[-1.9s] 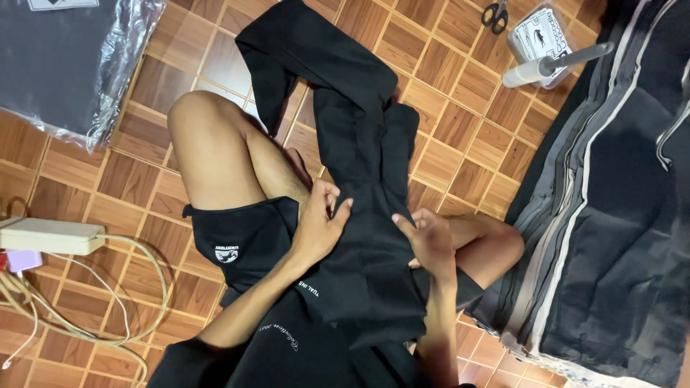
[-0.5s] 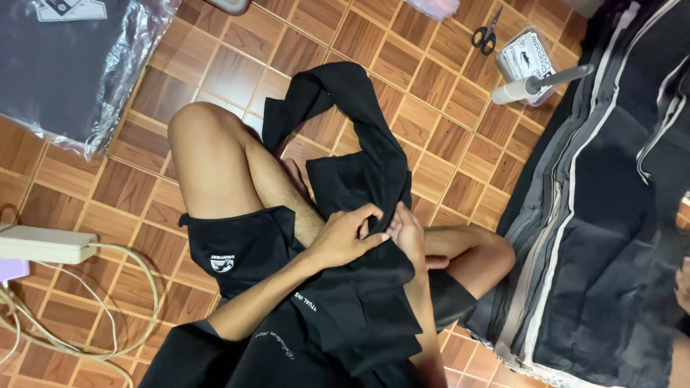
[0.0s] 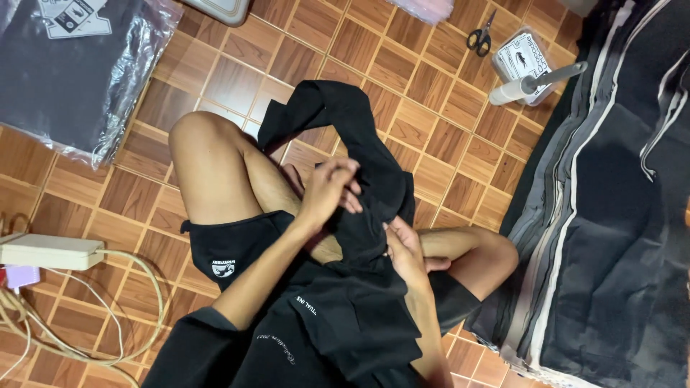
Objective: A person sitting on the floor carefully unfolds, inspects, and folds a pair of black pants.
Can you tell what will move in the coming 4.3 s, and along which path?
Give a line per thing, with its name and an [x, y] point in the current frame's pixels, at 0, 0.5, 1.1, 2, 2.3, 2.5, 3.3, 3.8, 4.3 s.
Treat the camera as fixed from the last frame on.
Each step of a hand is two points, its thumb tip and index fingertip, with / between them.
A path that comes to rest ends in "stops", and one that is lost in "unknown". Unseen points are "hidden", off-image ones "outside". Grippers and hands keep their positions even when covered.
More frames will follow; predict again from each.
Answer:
black pants: [369, 216] [369, 216] [371, 220] [370, 219] [371, 215] [376, 222] [366, 227] [366, 209] [376, 236]
left hand: [351, 168]/[357, 168] [361, 93]/[344, 64] [375, 188]/[371, 192] [364, 188]/[361, 202] [342, 175]/[344, 184] [353, 231]/[342, 214] [336, 174]/[345, 192] [368, 232]/[369, 229] [372, 194]/[378, 200]
right hand: [384, 228]/[378, 214] [394, 267]/[385, 259] [395, 192]/[382, 192] [400, 192]/[395, 193] [417, 201]/[412, 203] [407, 217]/[407, 223] [363, 259]/[385, 223] [386, 193]/[380, 198] [413, 226]/[404, 248]

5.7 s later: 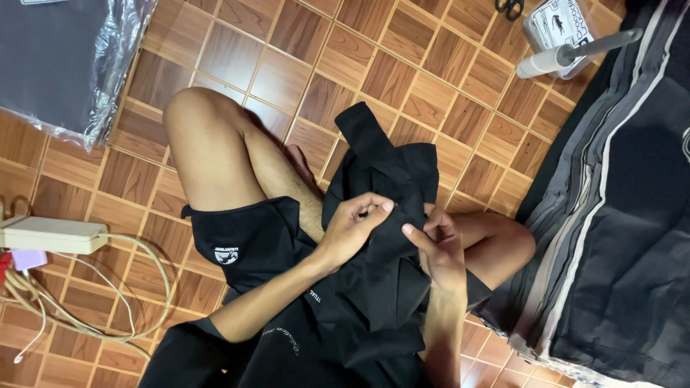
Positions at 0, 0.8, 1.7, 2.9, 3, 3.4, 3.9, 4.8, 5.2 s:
black pants: [388, 242] [391, 230] [398, 219] [414, 228] [411, 230] [403, 236] [414, 259] [412, 207] [398, 150]
left hand: [386, 208]/[391, 208] [374, 187]/[371, 198] [391, 230]/[378, 228] [429, 200]/[408, 168] [429, 204]/[404, 158] [416, 186]/[418, 169] [447, 204]/[441, 226] [403, 292]/[415, 257] [364, 142]/[368, 117]
right hand: [404, 226]/[426, 232] [450, 210]/[440, 217] [438, 180]/[443, 177] [492, 201]/[478, 160] [473, 180]/[472, 167] [478, 200]/[449, 205] [540, 189]/[516, 170] [633, 256]/[637, 202] unknown

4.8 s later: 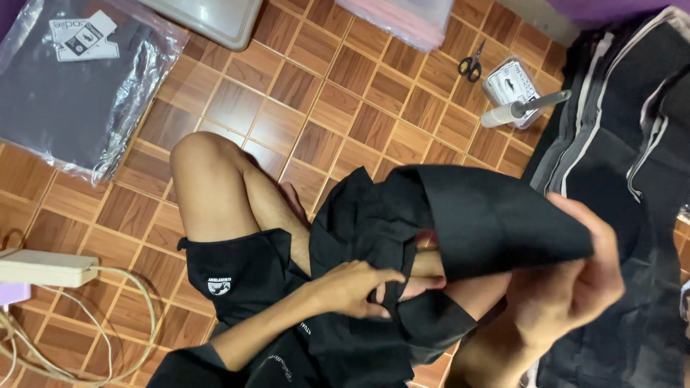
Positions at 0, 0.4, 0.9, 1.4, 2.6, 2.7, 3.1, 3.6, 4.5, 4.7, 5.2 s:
black pants: [394, 226] [381, 186] [344, 129] [316, 161] [320, 156] [321, 155] [318, 154] [327, 147] [335, 145] [331, 140] [327, 132]
left hand: [390, 312]/[399, 279] [351, 180]/[354, 159] [348, 183]/[352, 181] [345, 233]/[337, 245] [347, 285]/[359, 276] [341, 268]/[340, 270] [335, 221]/[337, 231] [347, 201]/[350, 219] [360, 171]/[357, 188] [343, 170]/[349, 189] [345, 172]/[360, 172]

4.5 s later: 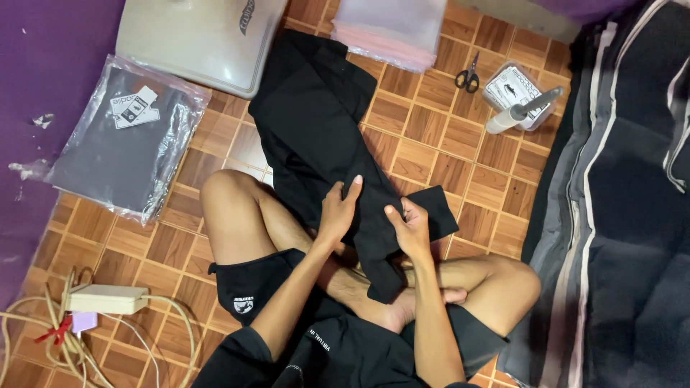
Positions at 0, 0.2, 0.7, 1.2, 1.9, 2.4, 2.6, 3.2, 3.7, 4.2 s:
black pants: [334, 156] [329, 152] [322, 145] [320, 145] [319, 153] [336, 162] [360, 148] [341, 173] [342, 176] [347, 175]
left hand: [357, 179]/[357, 195] [339, 178]/[347, 196] [340, 180]/[354, 179] [349, 191]/[356, 177] [345, 208]/[332, 203] [376, 192]/[363, 204] [402, 173]/[382, 203] [332, 196]/[331, 220] [330, 200]/[331, 225] [331, 207]/[334, 226]
right hand: [387, 205]/[394, 221] [390, 203]/[386, 219] [404, 192]/[397, 210] [415, 200]/[406, 215] [362, 205]/[363, 215] [391, 240]/[387, 245] [434, 223]/[415, 230] [371, 250]/[365, 259] [363, 211]/[355, 217] [386, 213]/[378, 214]

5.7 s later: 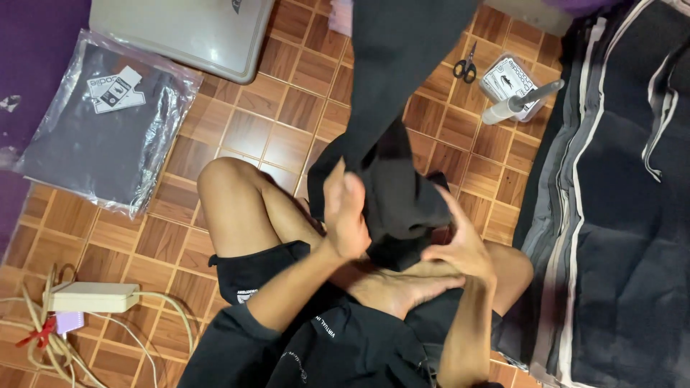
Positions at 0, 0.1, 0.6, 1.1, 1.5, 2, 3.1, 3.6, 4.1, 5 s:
black pants: [388, 172] [364, 170] [349, 165] [374, 180] stops
left hand: [353, 178]/[384, 151] [353, 222]/[377, 214] [343, 197]/[339, 196] [338, 204]/[333, 166] [309, 191]/[324, 149] [348, 160]/[354, 153] [363, 168]/[358, 155] [367, 167]/[363, 155] [366, 165]/[352, 151] [359, 164]/[350, 163]
right hand: [416, 261]/[427, 197] [407, 272]/[420, 178] [353, 239]/[361, 222] [417, 239]/[408, 207] [413, 247]/[431, 213] [390, 196]/[400, 182] stops

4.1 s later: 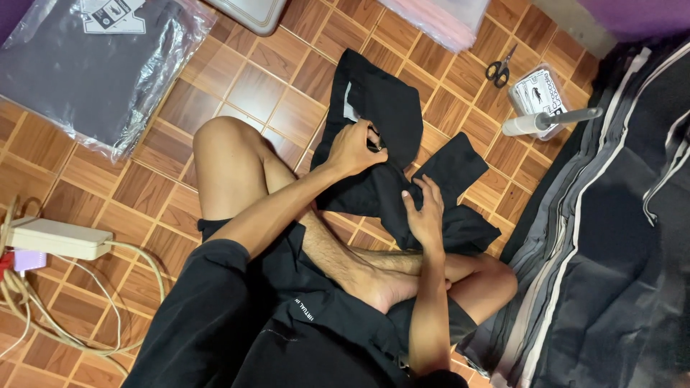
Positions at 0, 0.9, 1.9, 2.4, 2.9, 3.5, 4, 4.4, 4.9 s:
black pants: [388, 178] [390, 175] [390, 170] [389, 172] [392, 173] [390, 170] [390, 169] [390, 170] [400, 165]
left hand: [386, 154]/[374, 136] [377, 151]/[368, 147] [361, 124]/[357, 130] [339, 96]/[328, 109] [358, 125]/[352, 125] [365, 126]/[361, 124] [347, 114]/[347, 111] [356, 127]/[342, 117] [384, 137]/[377, 125]
right hand: [405, 193]/[413, 181] [405, 191]/[414, 179] [418, 190]/[425, 191] [421, 191]/[427, 190] stops

